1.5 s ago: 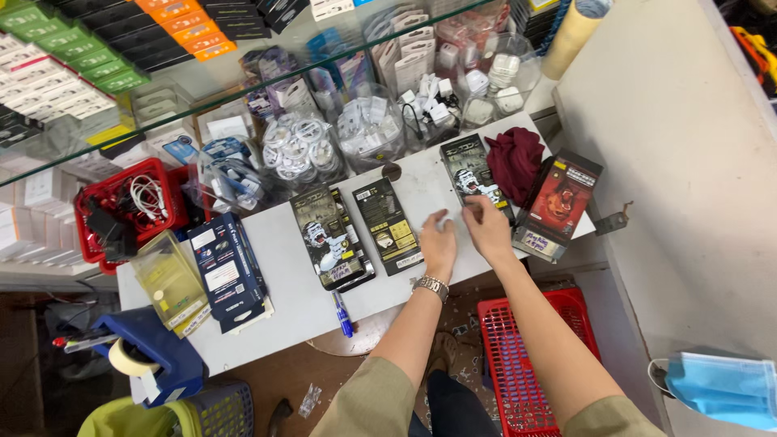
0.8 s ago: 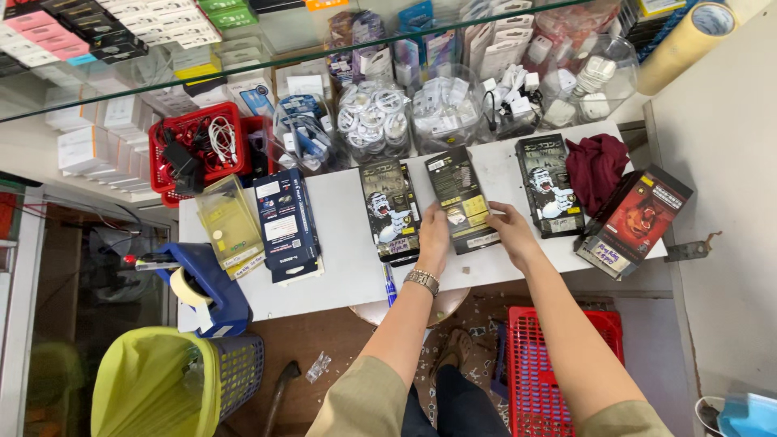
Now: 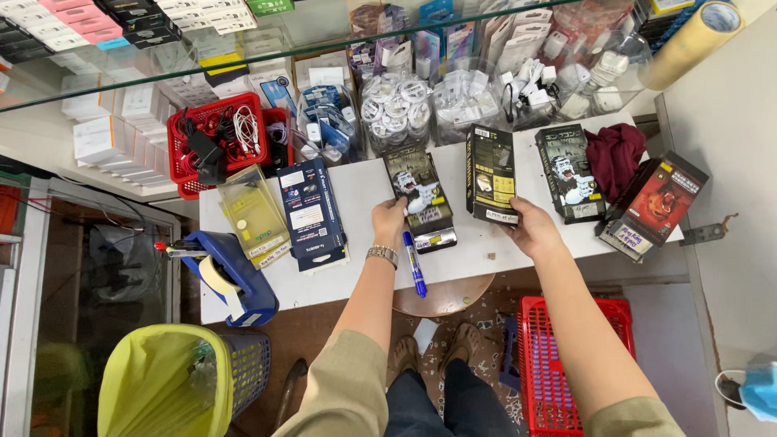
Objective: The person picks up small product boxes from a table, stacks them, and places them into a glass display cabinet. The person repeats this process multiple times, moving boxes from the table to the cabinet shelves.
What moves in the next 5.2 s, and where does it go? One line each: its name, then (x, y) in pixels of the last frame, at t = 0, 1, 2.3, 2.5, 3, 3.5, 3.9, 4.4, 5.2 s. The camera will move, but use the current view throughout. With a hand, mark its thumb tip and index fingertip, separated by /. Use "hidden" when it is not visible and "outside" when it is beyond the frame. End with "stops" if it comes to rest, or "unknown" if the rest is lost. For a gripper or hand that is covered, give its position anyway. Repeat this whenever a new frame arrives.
black box with yellow print: (492, 175) (418, 217) stops
black gorilla-print box: (418, 191) (411, 174) (508, 196) stops
red and black box: (657, 203) (657, 203) (655, 223) (651, 224) (677, 239) (575, 210) (441, 201) (408, 196) (424, 189)
left hand: (404, 199)/(404, 202) (397, 196)/(391, 191) (606, 212)/(599, 209) (616, 221)/(603, 221) (645, 225)/(622, 230) (535, 213)/(529, 202) (425, 215)/(431, 209) (392, 212)/(398, 208) (334, 189)/(340, 183)
right hand: (514, 199)/(503, 195) (458, 199)/(453, 194) (654, 239)/(644, 238) (646, 244)/(630, 241) (680, 250)/(658, 261) (592, 223)/(581, 220) (468, 202)/(465, 197) (430, 197)/(427, 198) (448, 188)/(444, 185)

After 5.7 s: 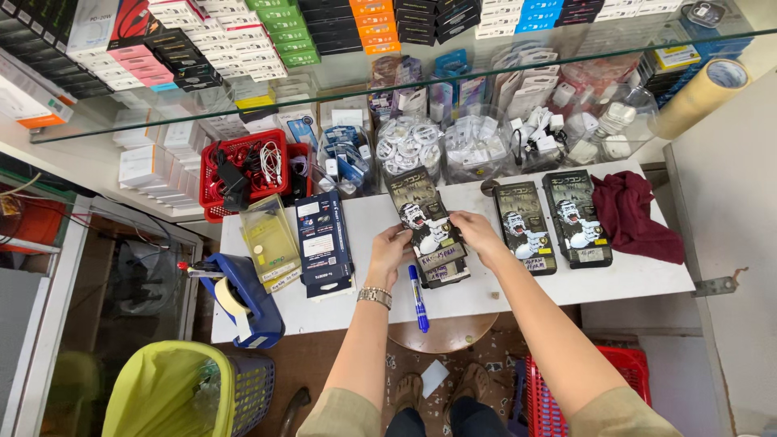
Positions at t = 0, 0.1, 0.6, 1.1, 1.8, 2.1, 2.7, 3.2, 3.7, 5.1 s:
red and black box: (442, 272) (442, 272) (443, 278) (490, 282) outside outside outside outside outside outside
black gorilla-print box: (425, 218) (423, 220) (426, 231) (488, 224) outside outside outside outside outside outside
left hand: (409, 232)/(409, 225) (410, 234)/(408, 228) (396, 223)/(421, 227) (449, 204)/(472, 220) outside outside outside outside outside outside
right hand: (454, 214)/(446, 219) (450, 219)/(445, 223) (446, 220)/(435, 233) (511, 213)/(483, 224) outside outside outside outside outside outside

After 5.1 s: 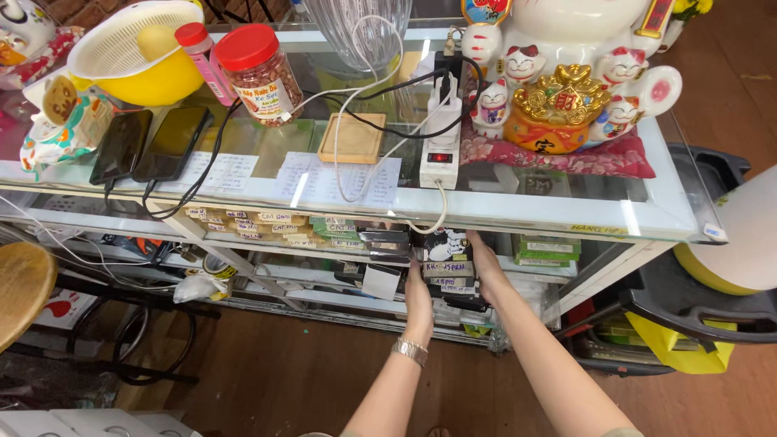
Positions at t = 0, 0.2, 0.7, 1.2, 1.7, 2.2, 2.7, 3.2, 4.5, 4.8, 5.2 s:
red and black box: (449, 282) (438, 274) (430, 257) hidden hidden hidden hidden hidden hidden hidden hidden
black gorilla-print box: (444, 251) (436, 250) (433, 241) (435, 230) stops
left hand: (412, 261)/(423, 254) (402, 275)/(415, 265) (411, 276)/(417, 271) (418, 343)/(426, 329) outside outside unknown
right hand: (470, 228)/(458, 235) (463, 227)/(456, 234) (466, 240)/(461, 243) (461, 313)/(453, 304) outside outside unknown

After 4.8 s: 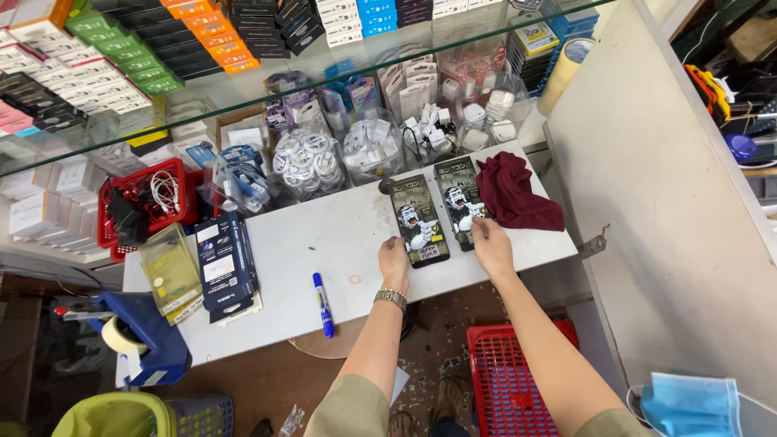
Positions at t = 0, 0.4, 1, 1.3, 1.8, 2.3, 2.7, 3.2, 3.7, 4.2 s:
black gorilla-print box: (418, 220) (414, 218) (455, 202) (454, 205) (460, 258) outside outside outside outside outside
black gorilla-print box: (464, 202) (459, 201) (457, 233) (456, 250) (458, 312) outside outside outside outside outside
left hand: (400, 239)/(398, 238) (405, 230)/(408, 234) (436, 212)/(432, 213) (436, 209)/(440, 215) (443, 260)/(432, 244) outside outside outside outside outside
right hand: (475, 227)/(475, 220) (433, 234)/(437, 224) (480, 213)/(486, 209) (476, 220)/(474, 221) (493, 273)/(488, 269) outside outside outside outside outside

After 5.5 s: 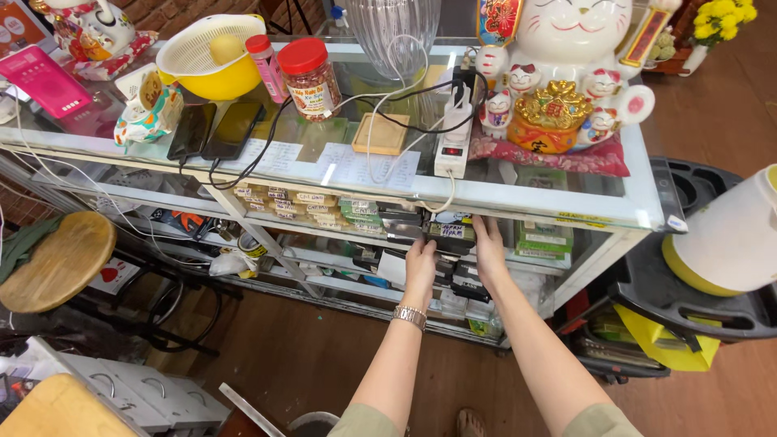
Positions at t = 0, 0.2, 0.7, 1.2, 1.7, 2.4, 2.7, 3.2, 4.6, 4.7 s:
black gorilla-print box: (450, 223) (443, 223) (444, 219) (448, 221) (487, 231) (536, 239) (544, 241) (552, 236) stops
black gorilla-print box: hidden hidden hidden hidden hidden hidden hidden (443, 231) (459, 227) (465, 230)
left hand: (434, 239)/(438, 234) (426, 237)/(418, 224) (396, 227)/(399, 228) (423, 234)/(427, 226) (418, 232)/(421, 230) (508, 249)/(509, 235) (492, 248)/(499, 241) (390, 220)/(387, 209) (430, 225)/(422, 207) (433, 230)/(426, 213)
right hand: (479, 219)/(478, 211) (469, 214)/(463, 216) (471, 210)/(468, 210) (469, 211)/(468, 210) (511, 222)/(504, 217) (559, 234)/(553, 231) (578, 243)/(561, 245) (462, 220)/(458, 212) (479, 218)/(475, 213) (482, 224)/(480, 216)

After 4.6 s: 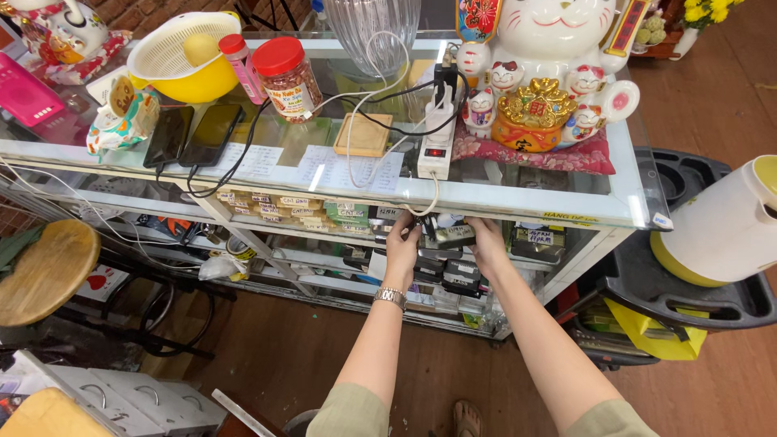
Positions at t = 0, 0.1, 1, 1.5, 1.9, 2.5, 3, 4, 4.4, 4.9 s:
black gorilla-print box: (538, 237) (538, 237) (538, 237) (538, 237) (538, 237) (538, 237) (545, 237) (489, 237) (477, 239) (477, 233)
black gorilla-print box: (450, 228) (457, 232) (490, 251) (483, 245) (474, 241) (478, 233) (478, 233) hidden hidden hidden
left hand: (420, 227)/(413, 209) (424, 233)/(416, 215) (464, 251)/(461, 240) (460, 266)/(462, 273) (457, 269)/(461, 265) (492, 255)/(498, 258) (510, 239)/(503, 236) (473, 222)/(471, 228) (448, 249)/(444, 241) (399, 252)/(413, 254)
right hand: (471, 218)/(467, 213) (474, 225)/(473, 216) (506, 261)/(501, 254) (491, 260)/(493, 257) (484, 251)/(485, 249) (527, 265)/(523, 263) (563, 258)/(561, 245) (512, 234)/(511, 226) (493, 244)/(503, 233) (509, 255)/(503, 260)

